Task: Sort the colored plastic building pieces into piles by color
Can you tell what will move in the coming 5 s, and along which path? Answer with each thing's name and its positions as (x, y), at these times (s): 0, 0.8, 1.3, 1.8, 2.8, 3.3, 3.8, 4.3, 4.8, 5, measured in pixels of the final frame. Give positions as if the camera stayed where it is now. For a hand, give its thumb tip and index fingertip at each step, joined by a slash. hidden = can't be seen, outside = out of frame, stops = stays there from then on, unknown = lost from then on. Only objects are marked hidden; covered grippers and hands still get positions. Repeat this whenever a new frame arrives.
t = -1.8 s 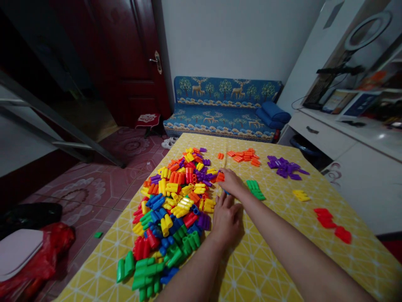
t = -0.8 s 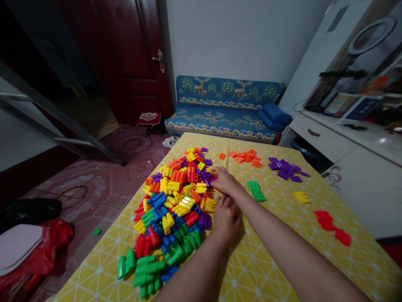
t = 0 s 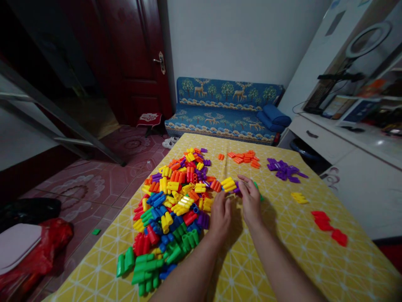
small blue building piece: (232, 190) (232, 190) (232, 190) (232, 190) (232, 190) (234, 190) (240, 193) (240, 191) (238, 193) (242, 194)
yellow building piece: (228, 185) (223, 192) (231, 196) (249, 195) (290, 195) stops
orange building piece: (231, 184) (231, 184) (231, 184) (231, 184) (231, 184) (233, 194) (230, 201) (230, 198) (226, 197) (227, 197)
left hand: (229, 200)/(231, 191) (222, 196)/(219, 186) (226, 197)/(225, 193) (232, 201)/(233, 197) (228, 202)/(233, 198) (227, 201)/(232, 195) (230, 205)/(233, 190) (230, 199)/(229, 189) (226, 194)/(224, 189) (228, 196)/(226, 192)
right hand: (240, 181)/(238, 176) (239, 198)/(235, 189) (235, 203)/(237, 189) (252, 199)/(254, 192) (239, 196)/(234, 183) (232, 195)/(228, 187) (236, 193)/(232, 195) (241, 192)/(235, 189) (232, 198)/(233, 189) (231, 198)/(232, 193)

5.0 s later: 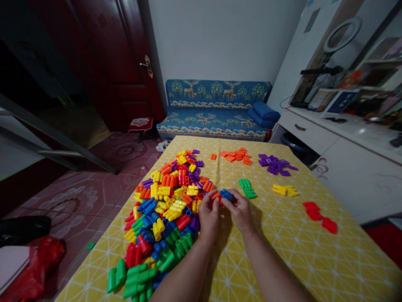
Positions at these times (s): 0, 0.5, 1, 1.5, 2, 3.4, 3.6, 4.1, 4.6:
small blue building piece: (226, 195) (230, 191) (218, 200) stops
orange building piece: (217, 197) (219, 197) (214, 192) (225, 187) (238, 159) stops
orange building piece: (209, 186) (209, 186) (209, 186) (209, 186) (209, 186) (222, 190) (228, 171) (228, 164) (228, 164)
left hand: (220, 196)/(217, 192) (219, 196)/(218, 191) (217, 200)/(208, 184) (225, 203)/(222, 187) (220, 199)/(225, 192) (220, 200)/(220, 189) (220, 201)/(220, 190) (216, 198)/(217, 189) (215, 197)/(217, 188)
right hand: (223, 198)/(224, 193) (230, 193)/(229, 190) (221, 200)/(218, 187) (230, 191)/(227, 185) (239, 162)/(238, 160) (222, 193)/(220, 183) (229, 174)/(229, 165) (211, 188)/(203, 177) (210, 183)/(203, 178)

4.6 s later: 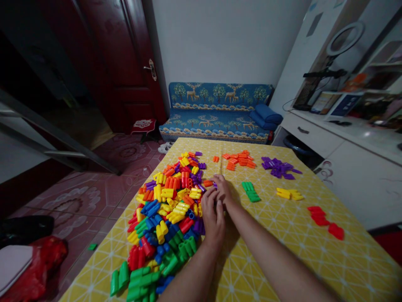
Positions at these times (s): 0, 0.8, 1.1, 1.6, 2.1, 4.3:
purple building piece: hidden (206, 176) (222, 192) (226, 195) (237, 193) hidden
purple building piece: hidden hidden (231, 208) (234, 221) (234, 221) (229, 213)
purple building piece: (212, 186) (213, 192) (213, 195) (220, 198) (223, 197) hidden
left hand: (219, 201)/(221, 191) (216, 200)/(212, 189) (221, 199)/(214, 187) (225, 198)/(219, 190) (226, 200)/(221, 190) (213, 199)/(214, 192)
right hand: (214, 185)/(206, 181) (201, 182)/(202, 175) (226, 194)/(225, 186) (229, 200)/(228, 192) (237, 196)/(238, 188) (228, 214)/(222, 196)

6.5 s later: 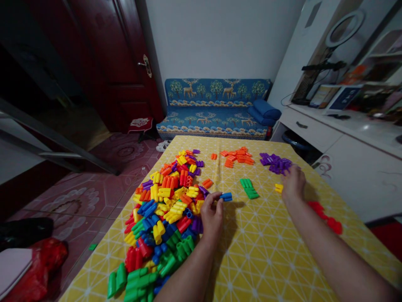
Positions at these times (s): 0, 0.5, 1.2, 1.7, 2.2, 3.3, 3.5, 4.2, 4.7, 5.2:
heap of mixed-color building pieces: (165, 218) (165, 218) (165, 218) (165, 218) hidden (170, 211) stops
left hand: (221, 199)/(222, 194) (226, 204)/(229, 197) (223, 176)/(226, 172) (210, 168)/(204, 165) unknown
right hand: (286, 168)/(279, 167) (230, 198)/(227, 190) (230, 197)/(227, 195) (229, 196)/(225, 195) (229, 195)/(225, 195) (230, 197)/(225, 196) (229, 197)/(225, 196) (226, 199)/(223, 190) (226, 199)/(222, 194) (229, 202)/(225, 190)

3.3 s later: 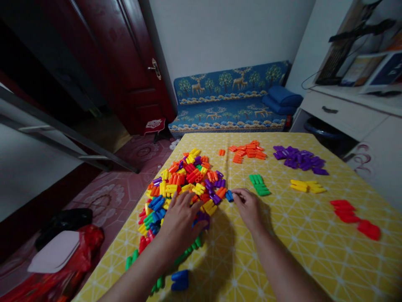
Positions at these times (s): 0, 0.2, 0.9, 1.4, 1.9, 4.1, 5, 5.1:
small blue building piece: (229, 195) (229, 196) (232, 192) (230, 196) (231, 196) (224, 187) (239, 197) (239, 196)
green building piece: hidden hidden hidden hidden (188, 245) (209, 189) (227, 193) (227, 192)
left hand: (203, 220)/(205, 203) (191, 253)/(192, 217) (216, 199)/(210, 182) (209, 178)/(212, 171) (243, 241)/(239, 253) (230, 189)/(231, 190) (227, 192)/(226, 184) (227, 191)/(226, 184)
right hand: (236, 194)/(232, 193) (235, 194)/(232, 192) (232, 196)/(229, 186) (232, 196)/(228, 191) (235, 198)/(231, 187) (214, 186)/(220, 187) (236, 194)/(235, 193) (237, 194)/(236, 192)

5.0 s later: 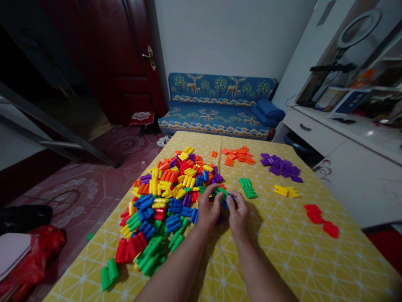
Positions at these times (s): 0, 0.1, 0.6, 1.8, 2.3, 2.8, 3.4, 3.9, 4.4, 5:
small blue building piece: (231, 199) (231, 198) (235, 198) (223, 196) (223, 196) (230, 198) (228, 207) (255, 209) (269, 234) (266, 230)
green building piece: (221, 195) (221, 194) (226, 195) (241, 189) (241, 184) stops
large blue building piece: (219, 214) (219, 214) (219, 214) (219, 214) (219, 214) (219, 214) (220, 211) (246, 205) (260, 244) (260, 244)
left hand: (221, 193)/(220, 186) (221, 193)/(220, 186) (223, 194)/(223, 187) (217, 191)/(220, 185) (212, 190)/(217, 185) stops
right hand: (229, 196)/(227, 194) (230, 196)/(228, 194) (234, 197)/(231, 194) (240, 190)/(243, 184) (232, 194)/(231, 189) (232, 193)/(228, 195) (220, 219)/(219, 203) (244, 206)/(244, 204) (261, 233)/(259, 234) (314, 222)/(310, 213)

